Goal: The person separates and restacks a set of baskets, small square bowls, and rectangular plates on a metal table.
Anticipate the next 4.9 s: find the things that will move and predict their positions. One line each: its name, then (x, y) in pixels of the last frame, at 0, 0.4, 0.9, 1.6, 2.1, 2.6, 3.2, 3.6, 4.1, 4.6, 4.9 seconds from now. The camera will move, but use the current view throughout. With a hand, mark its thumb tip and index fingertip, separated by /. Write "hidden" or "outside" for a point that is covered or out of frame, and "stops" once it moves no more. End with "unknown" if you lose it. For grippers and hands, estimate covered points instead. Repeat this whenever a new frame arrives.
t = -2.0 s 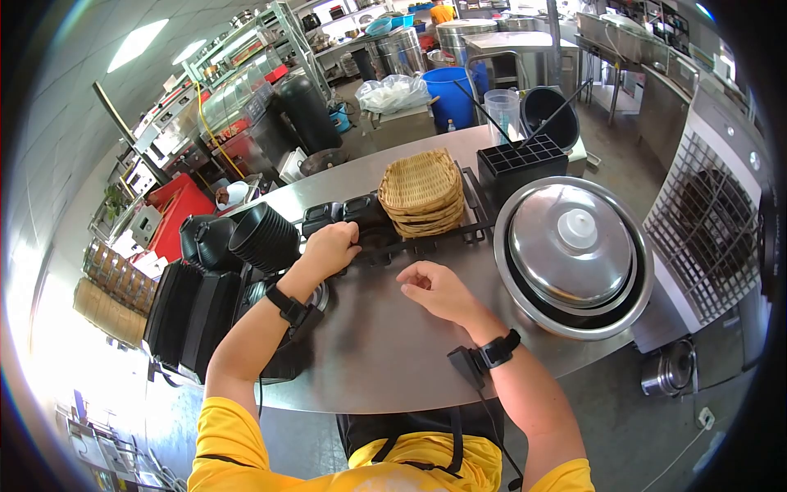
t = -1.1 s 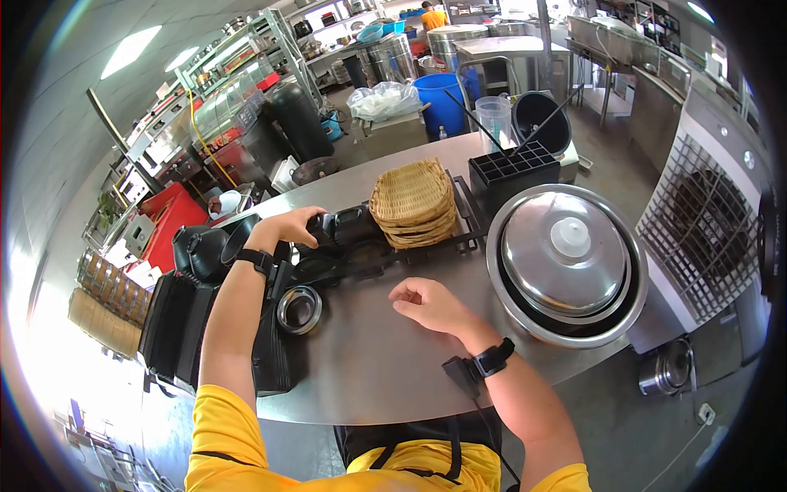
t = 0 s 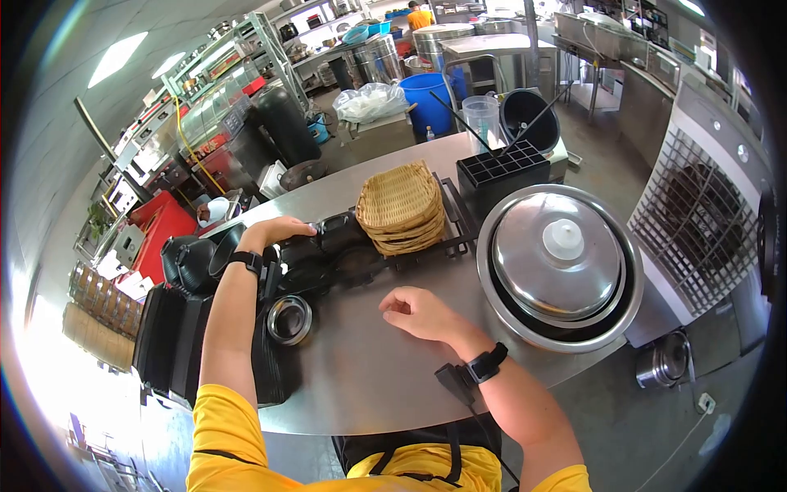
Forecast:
stack of small black rectangular dishes: (299, 246) (297, 246) (299, 247) (298, 247) (299, 277) (346, 331) stops
left hand: (315, 231)/(309, 234) (315, 239)/(304, 236) (316, 236)/(309, 239) (314, 251)/(306, 230) (298, 297)/(307, 262) (351, 341)/(356, 311) (346, 359)/(354, 297) (348, 355)/(363, 300) (312, 249)/(310, 233) (313, 259)/(311, 237) (314, 259)/(307, 234)
right hand: (386, 316)/(384, 309) (385, 317)/(383, 310) (384, 318)/(383, 310) (385, 317)/(383, 310) (381, 319)/(379, 309) (374, 344)/(369, 324) (375, 322)/(376, 322) (375, 332)/(370, 320) (378, 344)/(360, 293) (371, 356)/(349, 309) (373, 356)/(350, 308)

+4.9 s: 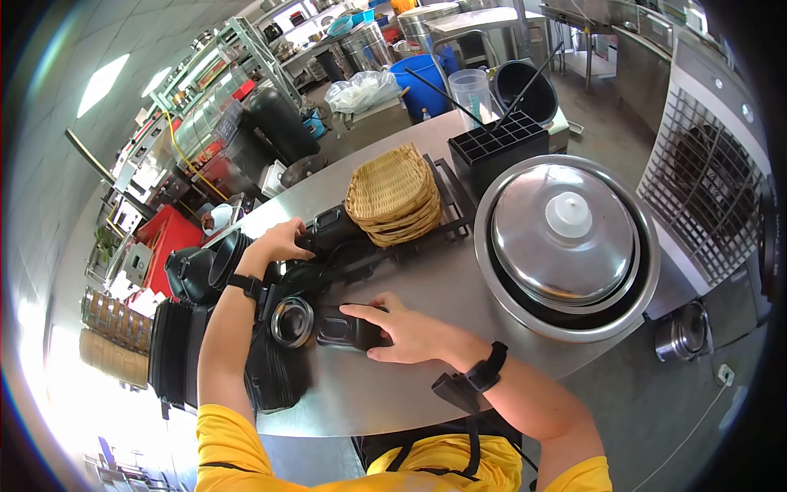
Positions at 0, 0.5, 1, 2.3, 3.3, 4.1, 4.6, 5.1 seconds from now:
short stack of small black dishes: (306, 240) (290, 272) (352, 325) hidden hidden hidden hidden hidden
small black rectangular dish: hidden hidden hidden (353, 361) (397, 375) (363, 384) hidden hidden
small black rectangular dish: hidden hidden hidden (312, 326) (336, 320) (337, 353) (388, 382) (387, 379)
left hand: (311, 258)/(302, 232) (293, 298)/(291, 252) (349, 358)/(350, 304) (347, 375)/(354, 347) (342, 336)/(327, 300) (341, 348)/(334, 324) (373, 372)/(377, 363) (344, 333)/(327, 296)
right hand: (374, 355)/(346, 307) (372, 352)/(347, 305) (374, 353)/(361, 293) (382, 335)/(369, 291) (389, 362)/(392, 343) (368, 334)/(342, 307) (404, 358)/(409, 343) (399, 350)/(409, 343)

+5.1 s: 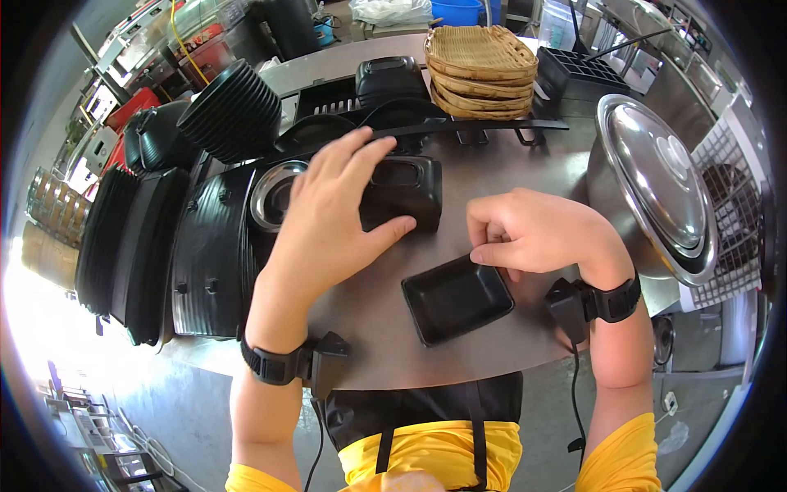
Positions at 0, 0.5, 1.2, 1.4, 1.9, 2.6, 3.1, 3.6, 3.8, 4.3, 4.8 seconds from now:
small black rectangular dish: (457, 299) (436, 281) hidden hidden hidden hidden hidden hidden hidden hidden hidden
small black rectangular dish: (403, 182) (398, 179) (438, 290) (433, 286) (442, 289) (440, 286) (440, 286) hidden hidden hidden hidden
small black rectangular dish: hidden hidden (397, 182) (397, 182) (397, 182) (404, 189) (444, 249) (442, 289) stops
small black rectangular dish: hidden hidden hidden hidden hidden hidden hidden hidden (401, 191) (405, 197) (423, 221)
left hand: (392, 215)/(389, 144) (404, 210)/(385, 144) (422, 252)/(435, 236) (418, 259)/(423, 244) (421, 265)/(414, 249) (400, 215)/(397, 155) (418, 234)/(422, 215) (416, 241)/(424, 217) (390, 211)/(391, 155) (401, 227)/(399, 163) (409, 212)/(405, 186)
right hand: (478, 255)/(492, 248) (458, 207)/(462, 174) (486, 263)/(470, 241) (477, 262)/(475, 248) (470, 258)/(470, 243) (442, 219)/(431, 156) (479, 226)/(457, 187) (458, 256)/(463, 236) (450, 232)/(446, 199) (447, 224)/(430, 162) (472, 190)/(458, 162)

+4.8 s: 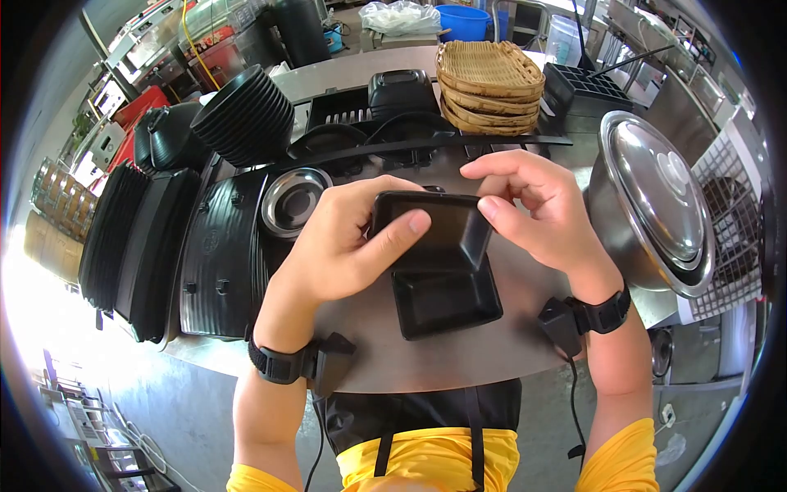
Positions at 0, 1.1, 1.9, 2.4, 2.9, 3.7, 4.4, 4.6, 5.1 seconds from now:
small black rectangular dish: (433, 231) (449, 292) (448, 292) (448, 292) hidden hidden hidden hidden hidden
small black rectangular dish: hidden (416, 217) (414, 201) (459, 269) (452, 294) (450, 291) (450, 291) hidden hidden
small black rectangular dish: hidden hidden hidden hidden (414, 209) (416, 198) (440, 226) (450, 290) (425, 304)
left hand: (420, 223)/(417, 198) (413, 245)/(422, 213) (408, 222)/(401, 175) (420, 221)/(433, 205) (426, 262)/(438, 246) (414, 230)/(403, 170) (413, 208)/(416, 181) (420, 249)/(421, 237) (401, 248)/(412, 211)
right hand: (480, 203)/(468, 177) (475, 293)/(456, 253) (462, 226)/(453, 195) (486, 226)/(466, 202) (471, 258)/(474, 246) (450, 222)/(439, 175) (488, 202)/(470, 149) (481, 238)/(456, 208) (459, 277)/(454, 245)

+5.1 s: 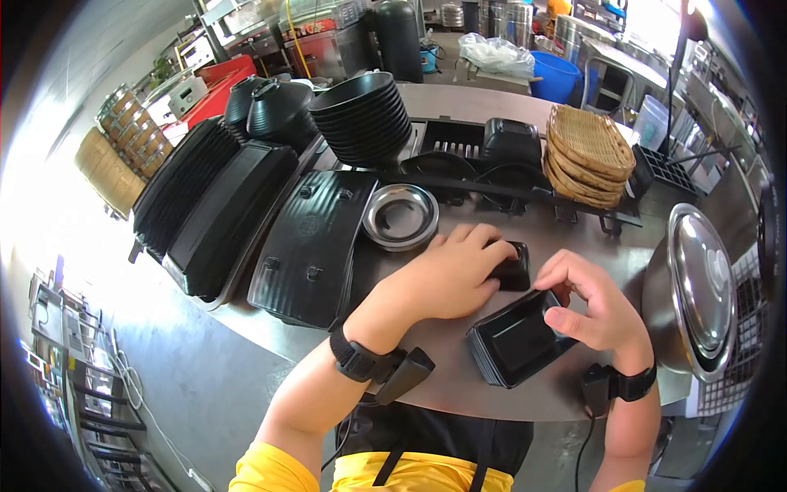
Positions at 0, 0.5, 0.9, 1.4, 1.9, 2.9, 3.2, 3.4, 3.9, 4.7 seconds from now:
stack of small black rectangular dishes: hidden hidden hidden hidden (545, 337) (525, 333) (483, 148) (469, 106) (470, 120) (533, 197)
small black rectangular dish: (524, 336) (538, 344) (538, 344) hidden hidden hidden hidden hidden hidden hidden
small black rectangular dish: (507, 266) (517, 235) (547, 292) (535, 329) (541, 331) (521, 322) hidden hidden hidden hidden
left hand: (491, 283)/(508, 254) (502, 232)/(499, 217) (528, 254)/(525, 260) (524, 307)/(522, 289) (542, 365)/(568, 267) (490, 378)/(521, 285) (454, 217)/(464, 101) (442, 147)/(457, 69) (443, 147)/(460, 88) (492, 259)/(507, 173)
right hand: (544, 320)/(544, 292) (560, 263)/(562, 242) (587, 278)/(582, 229) (574, 291)/(563, 281) (561, 284)/(542, 288) (568, 279)/(524, 288) (565, 254)/(525, 258) (566, 260)/(525, 268) (567, 273)/(524, 290) (595, 256)/(552, 214)

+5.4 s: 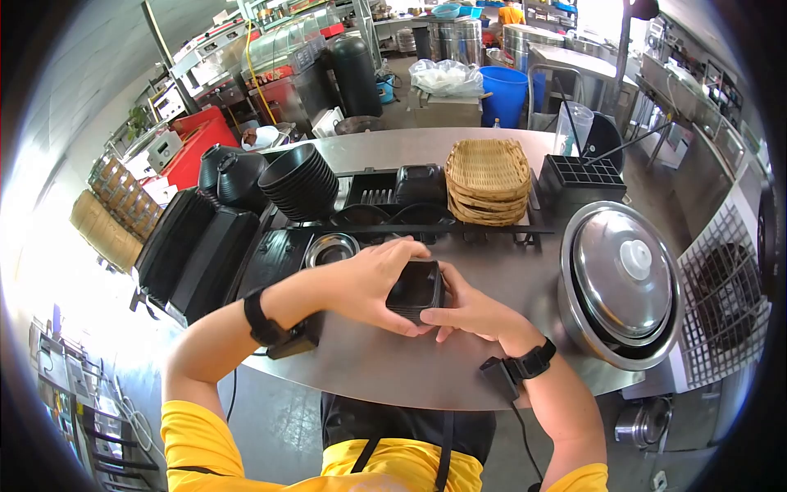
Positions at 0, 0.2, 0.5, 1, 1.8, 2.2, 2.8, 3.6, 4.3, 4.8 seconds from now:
stack of small black rectangular dishes: (416, 292) (409, 289) (408, 287) (390, 273) (367, 186) (364, 185) (369, 187) (369, 187) (369, 187) hidden
stack of small black square bowls: (421, 186) (421, 186) (421, 186) (421, 186) (421, 186) (421, 186) (421, 186) (419, 185) (431, 185) (415, 159)
left hand: (411, 322)/(422, 253) (411, 299)/(423, 259) (412, 286)/(418, 270) (383, 274)/(396, 269) (364, 184)/(380, 179) (355, 178)/(366, 180) (385, 165)/(402, 148) (416, 196)/(428, 169) (419, 202)/(430, 185) (394, 190)/(414, 160)
right hand: (421, 316)/(423, 273) (425, 290)/(426, 272) (424, 289)/(426, 274) (433, 289)/(434, 249) (431, 297)/(421, 277) (426, 304)/(415, 289) (424, 310)/(414, 302) (425, 311)/(414, 302) (425, 311)/(413, 302) (425, 304)/(415, 300)

